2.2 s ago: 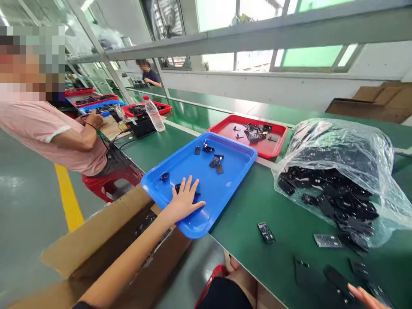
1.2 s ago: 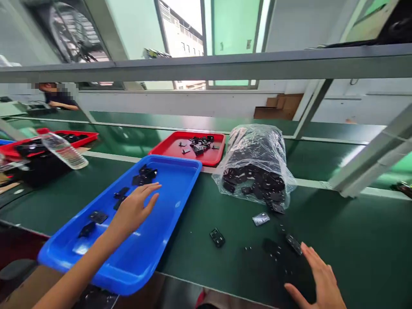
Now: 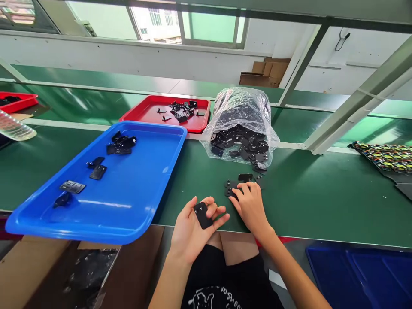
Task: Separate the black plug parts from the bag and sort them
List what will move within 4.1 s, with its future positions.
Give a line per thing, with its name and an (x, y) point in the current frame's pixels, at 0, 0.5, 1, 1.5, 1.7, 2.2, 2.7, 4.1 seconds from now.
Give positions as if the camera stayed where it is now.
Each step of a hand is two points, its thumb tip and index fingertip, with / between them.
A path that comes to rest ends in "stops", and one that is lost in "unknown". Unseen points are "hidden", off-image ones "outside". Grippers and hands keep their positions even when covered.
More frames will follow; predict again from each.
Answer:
black plug plate with two prongs: (203, 215) (225, 228) (212, 228) (216, 225) (219, 230) (225, 233) (234, 239) (235, 244)
black plug plate with two prongs: (232, 191) (241, 211) (226, 223) (228, 219) (231, 224) (238, 228) (247, 235) (248, 244)
black plug plate with two prongs: hidden (230, 185) (233, 184) (244, 203) (243, 222) (250, 224) (253, 231) (255, 239)
left hand: (201, 198)/(212, 201) (217, 204)/(241, 200) (207, 206)/(228, 204) (206, 205)/(231, 200) (204, 207)/(237, 203) (211, 209)/(246, 207) (221, 214)/(253, 215) (223, 212)/(255, 224)
right hand: (232, 195)/(232, 192) (241, 225)/(236, 223) (237, 187)/(238, 182) (251, 204)/(253, 209) (251, 226)/(254, 236) (259, 230)/(263, 239) (244, 264)/(249, 218) (241, 267)/(239, 224)

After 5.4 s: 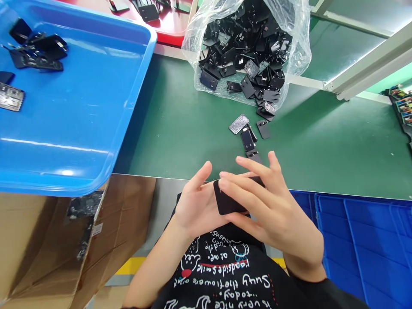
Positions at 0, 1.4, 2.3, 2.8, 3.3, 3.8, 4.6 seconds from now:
black plug plate with two prongs: (223, 199) (199, 138) (197, 134) (197, 133) (197, 132) (198, 135) (199, 136)
black plug plate with two prongs: (238, 204) (216, 137) (213, 131) (212, 130) (212, 129) (214, 133) (214, 135)
black plug plate with two prongs: (256, 184) (231, 137) (227, 134) (228, 134) (227, 134) (228, 136) (228, 137)
left hand: (212, 162)/(257, 172) (199, 118)/(238, 120) (197, 113)/(230, 113) (198, 113)/(230, 114) (198, 112)/(229, 114) (198, 115)/(232, 116) (201, 116)/(233, 117)
right hand: (230, 212)/(220, 185) (273, 147)/(265, 146) (271, 146)/(264, 146) (270, 147)/(263, 146) (271, 146)/(264, 146) (270, 147)/(263, 146) (224, 151)/(231, 115)

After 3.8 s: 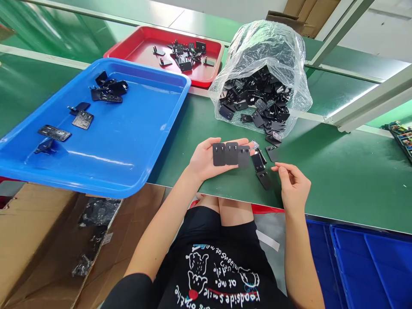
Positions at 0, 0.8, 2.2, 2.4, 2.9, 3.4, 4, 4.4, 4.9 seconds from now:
right hand: (280, 168)/(274, 167) (240, 169)/(248, 141) (241, 167)/(249, 141) (241, 167)/(251, 139) (241, 167)/(251, 139) (241, 167)/(249, 141) stops

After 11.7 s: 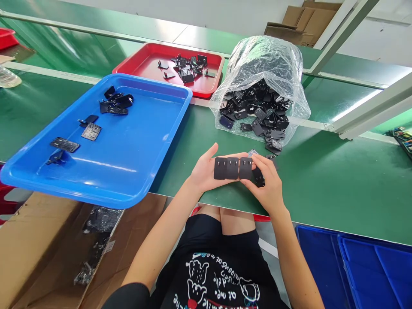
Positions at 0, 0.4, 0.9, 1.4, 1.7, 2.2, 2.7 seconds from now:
right hand: (244, 177)/(250, 157) (243, 178)/(250, 157) (242, 179)/(249, 158) (242, 179)/(250, 157) (242, 178)/(250, 157) (243, 179)/(251, 158) (226, 183)/(236, 152)

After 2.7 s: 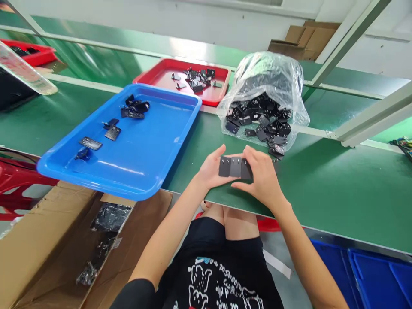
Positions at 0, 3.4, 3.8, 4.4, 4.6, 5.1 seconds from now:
bunch of black plug plates: hidden (264, 127) (224, 163) (231, 172) (231, 175) (233, 177)
black plug plate with two prongs: hidden hidden hidden (270, 189) (273, 189) (263, 171)
right hand: (232, 181)/(242, 152) (256, 130)/(257, 131) (217, 171)/(224, 153) (269, 190)/(268, 183) (271, 188)/(271, 190) (268, 175)/(262, 172)

